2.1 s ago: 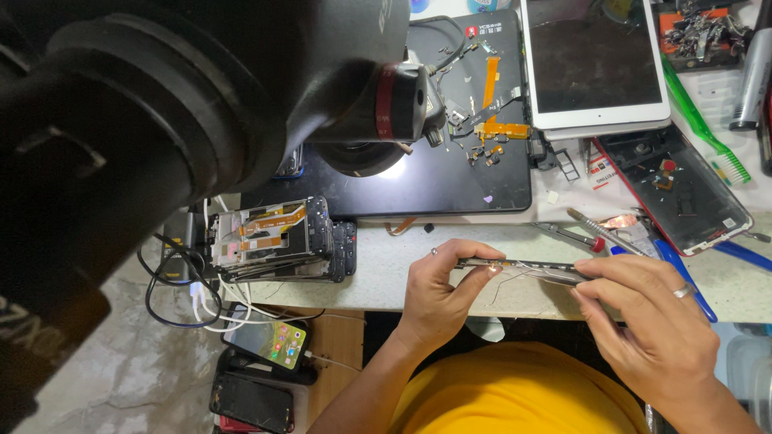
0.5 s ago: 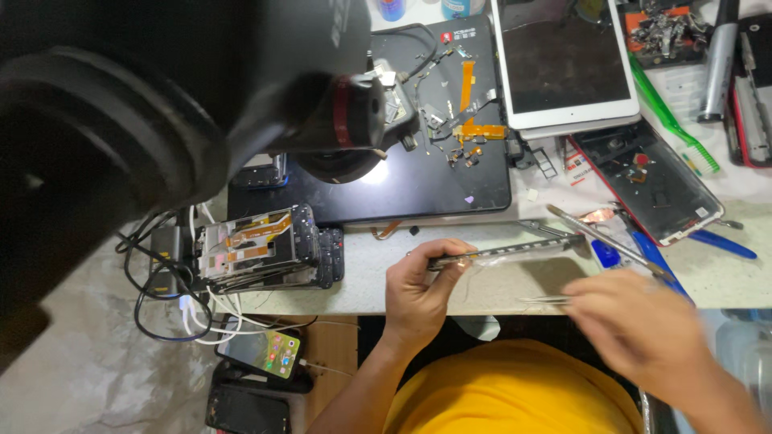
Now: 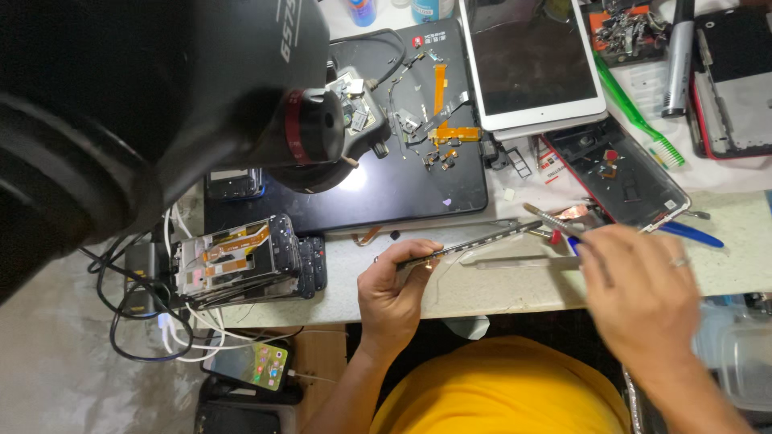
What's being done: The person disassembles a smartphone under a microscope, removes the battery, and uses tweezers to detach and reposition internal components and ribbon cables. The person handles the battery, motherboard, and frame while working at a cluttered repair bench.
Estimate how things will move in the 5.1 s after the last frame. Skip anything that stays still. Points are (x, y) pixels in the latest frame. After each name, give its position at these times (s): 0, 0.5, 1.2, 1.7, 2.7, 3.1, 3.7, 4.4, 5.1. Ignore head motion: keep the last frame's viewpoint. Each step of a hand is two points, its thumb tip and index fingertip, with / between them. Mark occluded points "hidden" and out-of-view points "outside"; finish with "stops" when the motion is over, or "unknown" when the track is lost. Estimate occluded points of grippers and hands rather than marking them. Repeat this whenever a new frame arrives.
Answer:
smartphone frame with orange ribbon cables: (473, 245) (485, 256) stops
silver craft knife: (574, 235) (597, 245) (549, 291) (526, 328) (535, 333) (531, 336) (516, 342) (523, 332) (510, 338)
small orange flex cable: (434, 259) (444, 265) (450, 265) stops
left hand: (432, 264)/(429, 252) (440, 269)/(438, 258) (442, 271)/(441, 258) stops
right hand: (583, 255)/(585, 241) (611, 258)/(619, 238) (518, 283)/(523, 271) (498, 297)/(512, 286) (500, 293)/(513, 286) (499, 294)/(514, 287) (492, 297)/(508, 293) (494, 294)/(510, 285) (491, 299)/(506, 293)

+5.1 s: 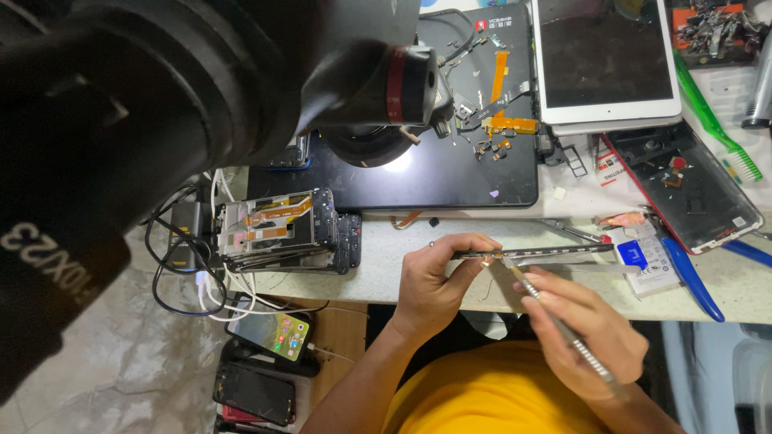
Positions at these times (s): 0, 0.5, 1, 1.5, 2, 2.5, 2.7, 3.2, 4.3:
smartphone frame with orange ribbon cables: (532, 252) (533, 253) (533, 253) (534, 250) (528, 253) (519, 254) (515, 254) (514, 254) (503, 252)
silver craft knife: (567, 332) (580, 329) (660, 301) (614, 220) (597, 218) stops
small orange flex cable: (492, 257) (493, 258) (491, 257) (491, 257) (495, 257) (500, 257) (500, 257) (499, 257) (561, 229)
left hand: (485, 259)/(488, 245) (485, 260)/(486, 246) (486, 260)/(485, 248) (486, 259)/(487, 245) (484, 260)/(489, 246) (487, 260)/(491, 246) (487, 261)/(491, 245) (489, 259)/(491, 245) (462, 246)/(455, 222)
right hand: (534, 295)/(552, 289) (537, 295)/(552, 285) (609, 280)/(616, 274) (614, 237)/(621, 221) (570, 241)/(572, 226) (523, 271)/(520, 249) (524, 269)/(520, 249) (521, 268)/(516, 250) (581, 236)/(590, 226)

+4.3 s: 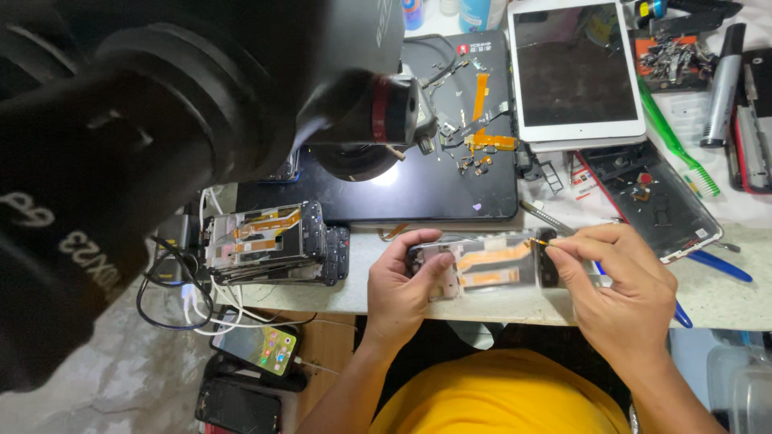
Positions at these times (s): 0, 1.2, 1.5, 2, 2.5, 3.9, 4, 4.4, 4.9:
smartphone frame with orange ribbon cables: (485, 264) (492, 276) stops
small orange flex cable: (538, 242) (502, 266) (500, 264) (502, 264) (503, 267) (490, 156) (486, 161) stops
left hand: (446, 259)/(439, 236) (489, 260)/(495, 268) (483, 256)/(496, 270) (488, 256)/(494, 260) (488, 260)/(493, 266) (440, 250)/(435, 247) (438, 250)/(433, 248) (421, 251)/(424, 243) (478, 322)/(456, 236)
right hand: (556, 249)/(564, 239) (511, 274)/(520, 263) (513, 273)/(523, 266) (511, 272)/(517, 268) (515, 276)/(513, 271) (498, 160)/(502, 154) (509, 163)/(513, 155) (528, 304)/(525, 253) (537, 323)/(537, 245)

